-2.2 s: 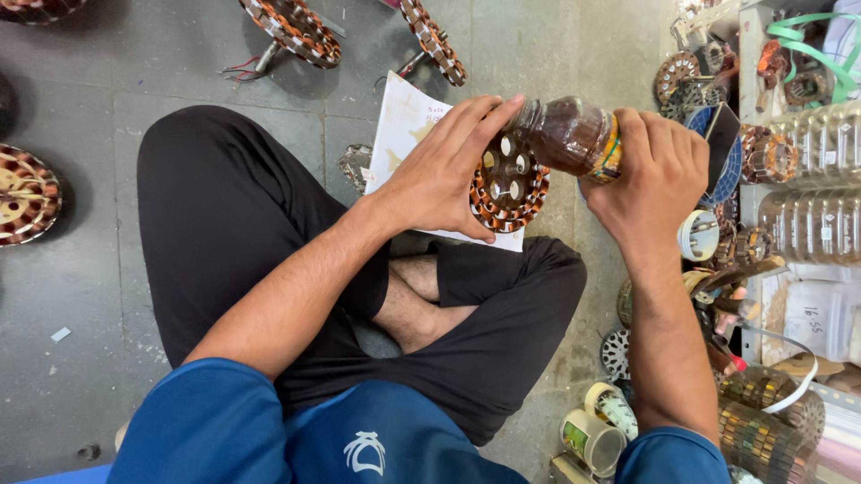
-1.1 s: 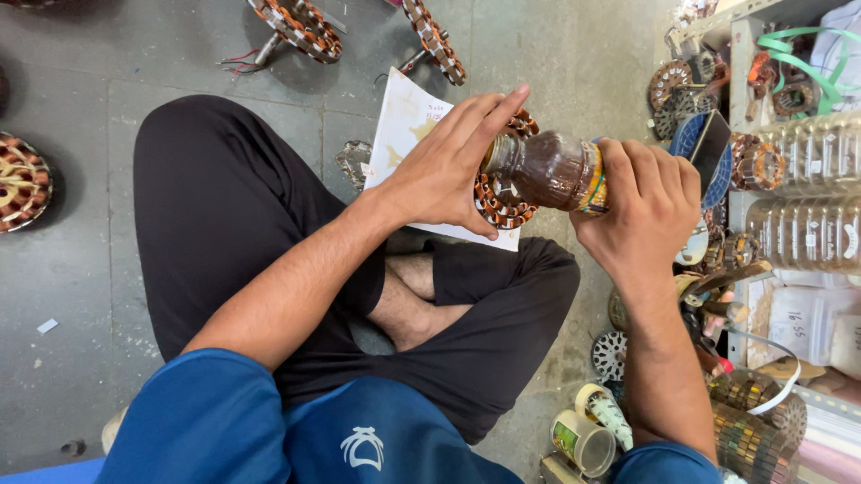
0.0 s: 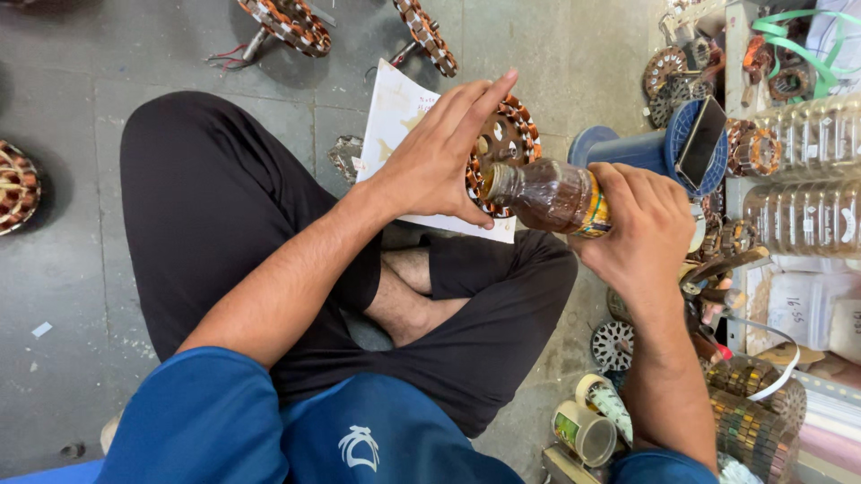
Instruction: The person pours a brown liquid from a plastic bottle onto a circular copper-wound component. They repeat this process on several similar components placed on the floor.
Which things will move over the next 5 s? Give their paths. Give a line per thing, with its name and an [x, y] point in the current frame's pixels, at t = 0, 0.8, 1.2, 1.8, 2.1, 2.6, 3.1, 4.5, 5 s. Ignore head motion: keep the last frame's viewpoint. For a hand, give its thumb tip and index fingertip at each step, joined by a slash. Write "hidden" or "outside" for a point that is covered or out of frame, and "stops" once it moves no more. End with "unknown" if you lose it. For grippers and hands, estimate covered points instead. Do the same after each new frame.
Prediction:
plastic bottle of brown liquid: [565, 198] [579, 205] [582, 221] [585, 222] [586, 228] [592, 221] [602, 221] [614, 175] [614, 154]
right hand: [581, 214]/[599, 165] [591, 223]/[609, 180] [592, 238]/[612, 192] [600, 235]/[620, 198] [605, 243]/[624, 203] [614, 235]/[631, 196] [622, 234]/[640, 194] [627, 198]/[647, 162] [625, 179]/[646, 141]

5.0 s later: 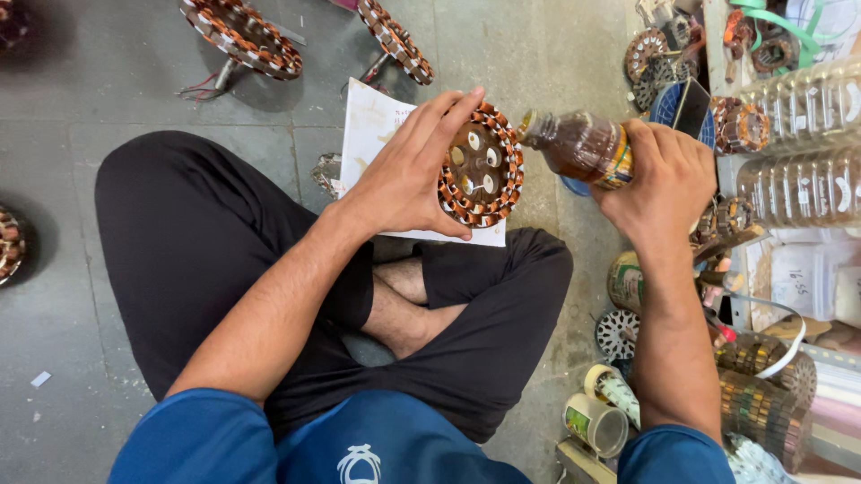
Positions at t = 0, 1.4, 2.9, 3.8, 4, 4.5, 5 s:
plastic bottle of brown liquid: [593, 149] [555, 116] [550, 139] [543, 144] [540, 153] [536, 175] [546, 203]
left hand: [465, 239]/[475, 90] [460, 244]/[476, 96] [474, 242]/[473, 91] [473, 240]/[464, 84] stops
right hand: [607, 173]/[624, 134] [587, 130]/[594, 99] [574, 154]/[586, 115] [569, 161]/[578, 121] [566, 161]/[574, 120] [563, 183]/[570, 143] [568, 206]/[576, 171]

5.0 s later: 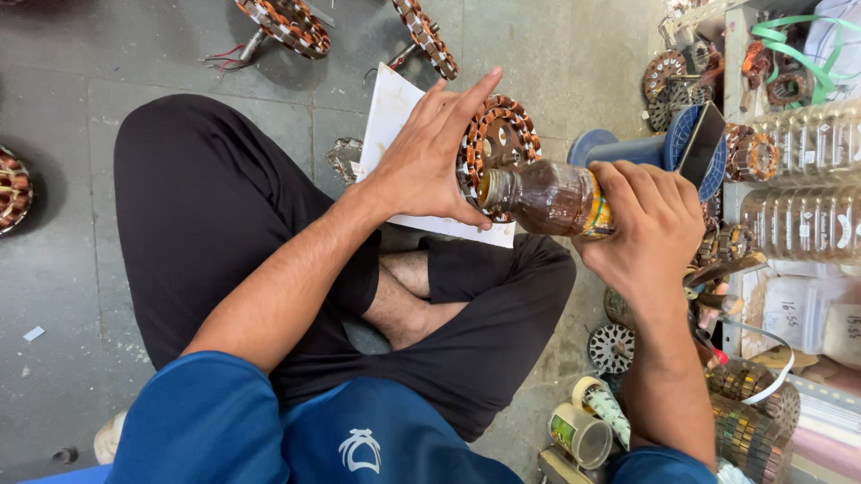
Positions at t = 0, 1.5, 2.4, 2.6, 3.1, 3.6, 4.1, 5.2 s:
plastic bottle of brown liquid: [564, 199] [583, 222] [604, 216] [601, 215] [639, 226] stops
copper-wound stator with shaft: [495, 155] [529, 156] [594, 159] [603, 163] [588, 161] [552, 152] [576, 139] [588, 112]
left hand: [484, 227]/[492, 70] [482, 228]/[492, 73] [474, 223]/[496, 73] [475, 221]/[499, 74] [469, 213]/[486, 58] [472, 202]/[464, 41] [510, 204]/[489, 38] [394, 318]/[591, 157]
right hand: [585, 205]/[598, 169] [595, 240]/[611, 197] [570, 211]/[603, 207] [562, 212]/[593, 204] [575, 249]/[623, 256] [457, 188]/[485, 157] [488, 173]/[509, 151] [552, 113]/[559, 125]

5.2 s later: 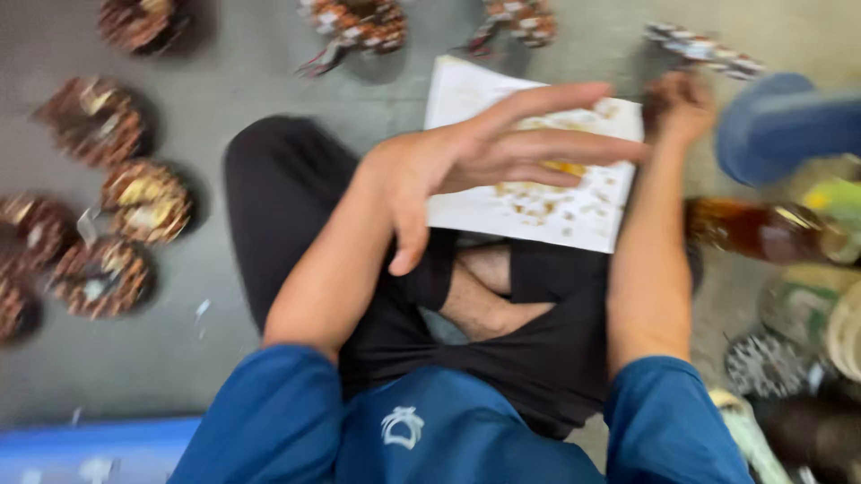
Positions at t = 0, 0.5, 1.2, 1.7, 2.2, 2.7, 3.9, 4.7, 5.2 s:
plastic bottle of brown liquid: [760, 230] [760, 230] [760, 230] [760, 230] [760, 230] [760, 230] [760, 230] [772, 177] [786, 157]
copper-wound stator with shaft: [702, 54] [670, 36] stops
copper-wound stator with shaft: [354, 19] [354, 19] [354, 19] [354, 19] [354, 19] [354, 19] outside [527, 101] [528, 119]
left hand: [380, 271]/[567, 95] [499, 141]/[574, 7] outside outside outside outside outside [523, 89]/[490, 110] [557, 121]/[537, 100]
right hand: [668, 67]/[679, 80] [649, 91]/[666, 78] [652, 121]/[659, 112] [648, 116]/[665, 104] [638, 114]/[658, 99] [646, 108]/[663, 95] [710, 109]/[732, 108] [715, 186]/[770, 173] [719, 168]/[803, 158]

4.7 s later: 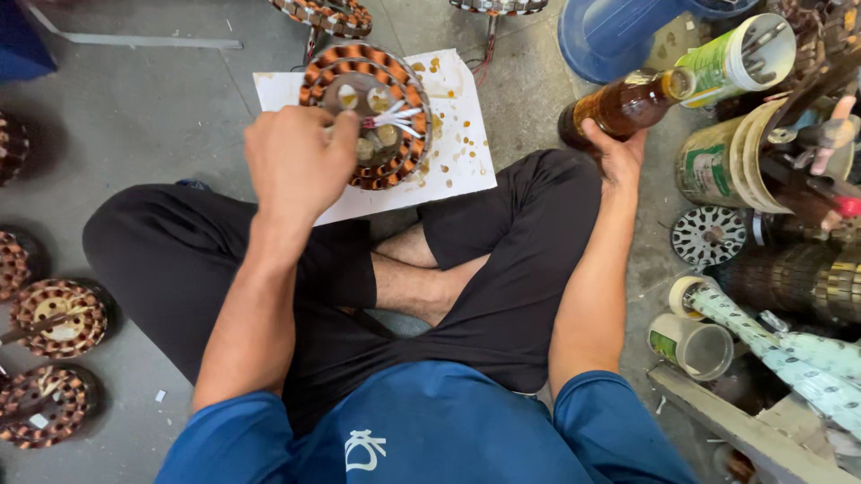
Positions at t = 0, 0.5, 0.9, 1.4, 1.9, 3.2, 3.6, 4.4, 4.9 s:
plastic bottle of brown liquid: [622, 109] [621, 95] [583, 128] [537, 128] [421, 158] [410, 159] [412, 157] [413, 163] [445, 164]
copper-wound stator with shaft: [366, 116] [375, 133] [376, 129] [380, 142] [387, 153] [403, 157] stops
left hand: [352, 111]/[331, 138] [396, 134]/[370, 117] [384, 155]/[393, 126] [401, 132]/[387, 110] [405, 118]/[383, 103] [409, 126]/[387, 111] [406, 130]/[384, 112] [406, 149]/[382, 119] [403, 140]/[378, 117]
right hand: [585, 125]/[627, 97] [579, 111]/[644, 80] [529, 142]/[621, 93] [495, 158]/[558, 93] [485, 162]/[480, 97] [486, 157]/[475, 97] [487, 157]/[476, 94] [496, 161]/[483, 103] [514, 171]/[505, 107]

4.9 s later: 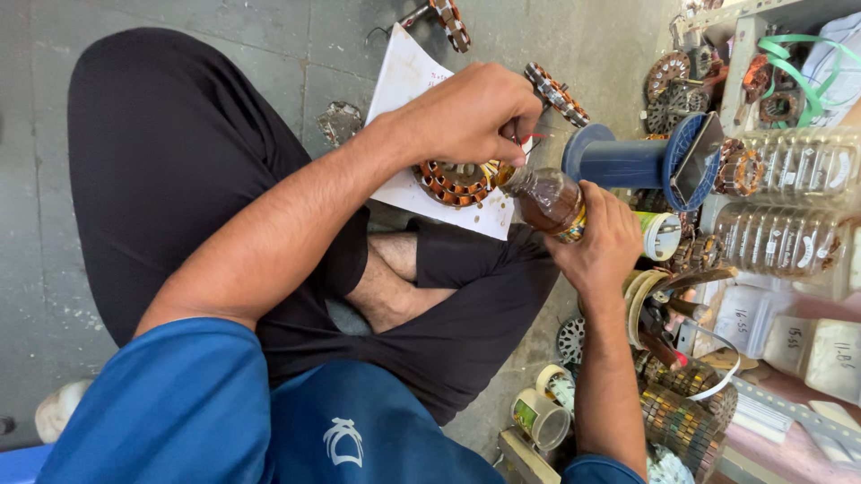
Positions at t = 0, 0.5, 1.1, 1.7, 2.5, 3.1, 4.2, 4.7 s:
left hand: [518, 164]/[511, 134] [518, 168]/[514, 139] [518, 162]/[515, 136] [512, 158]/[513, 136] [511, 153]/[515, 137] [489, 168]/[500, 151] [501, 154]/[517, 145] [508, 156]/[516, 145]
right hand: [547, 230]/[582, 182] [554, 218]/[580, 171] [549, 225]/[576, 176] [550, 224]/[580, 181] [556, 226]/[582, 178] [556, 217]/[586, 176] [558, 217]/[586, 176] [561, 213]/[588, 172]

